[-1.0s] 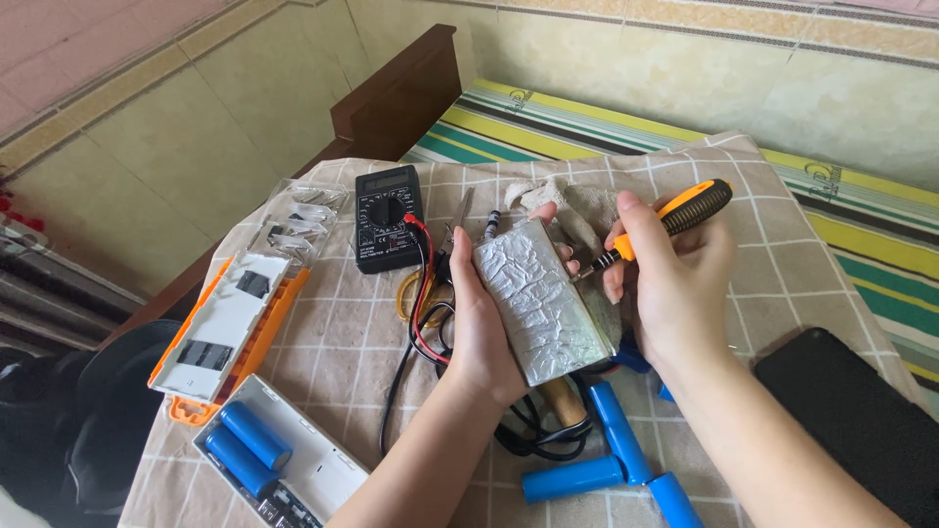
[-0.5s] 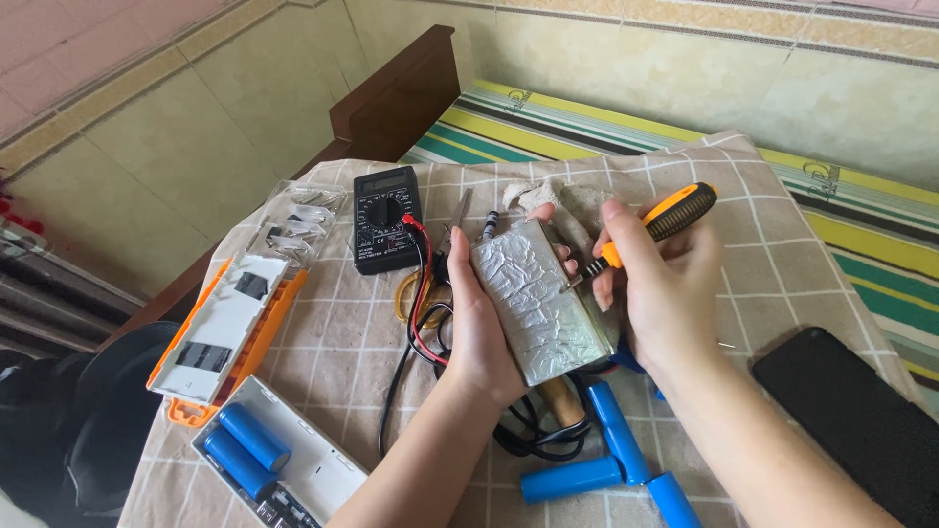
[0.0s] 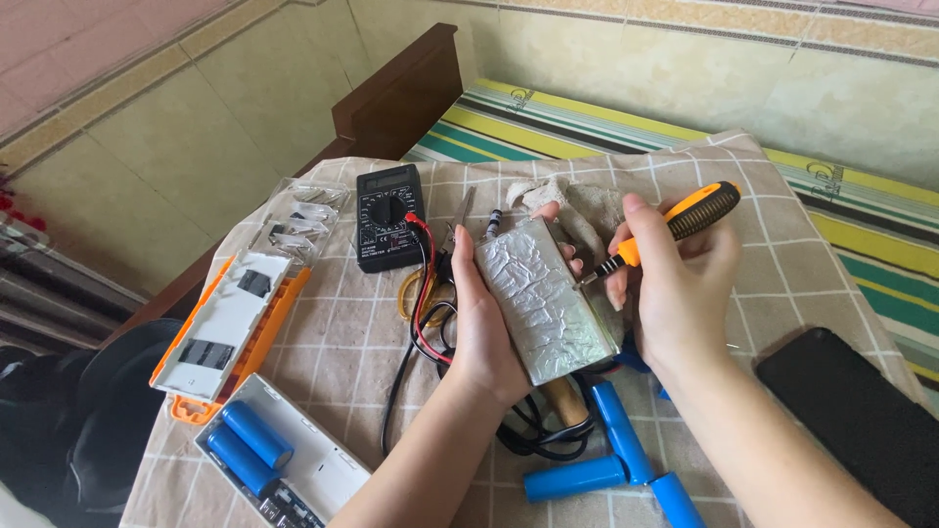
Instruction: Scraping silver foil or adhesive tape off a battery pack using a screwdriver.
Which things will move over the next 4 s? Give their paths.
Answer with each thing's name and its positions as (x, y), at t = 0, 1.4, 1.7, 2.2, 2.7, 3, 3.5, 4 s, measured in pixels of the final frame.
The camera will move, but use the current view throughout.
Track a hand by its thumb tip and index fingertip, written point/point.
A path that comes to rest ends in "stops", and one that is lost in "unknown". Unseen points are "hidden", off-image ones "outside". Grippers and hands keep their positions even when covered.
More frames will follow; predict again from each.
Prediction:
orange and black screwdriver: (662, 232) (647, 238) (666, 229) (665, 229) (663, 228) (641, 241) (651, 235) (656, 234)
right hand: (630, 197)/(647, 227) (603, 211)/(632, 230) (634, 194)/(656, 220) (626, 199)/(653, 222) (624, 203)/(655, 215) (599, 218)/(629, 231) (609, 207)/(630, 233) (611, 206)/(630, 234)

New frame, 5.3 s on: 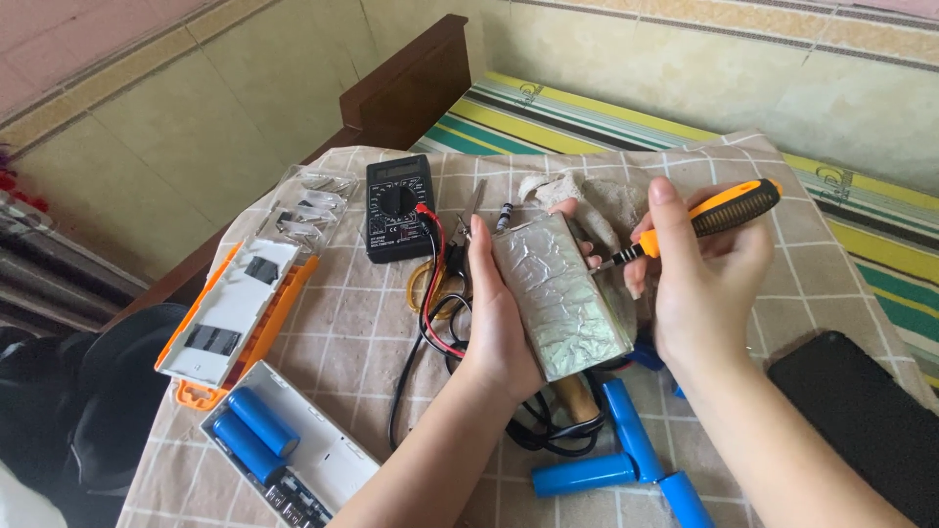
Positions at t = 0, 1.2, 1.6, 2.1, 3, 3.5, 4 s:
orange and black screwdriver: (693, 224) (681, 228) (687, 224) (679, 253) (685, 225) stops
right hand: (660, 185)/(681, 209) (646, 193)/(666, 218) (646, 197)/(668, 228) (619, 227)/(669, 238) (651, 188)/(667, 225) (648, 189)/(661, 231) (643, 201)/(672, 226)

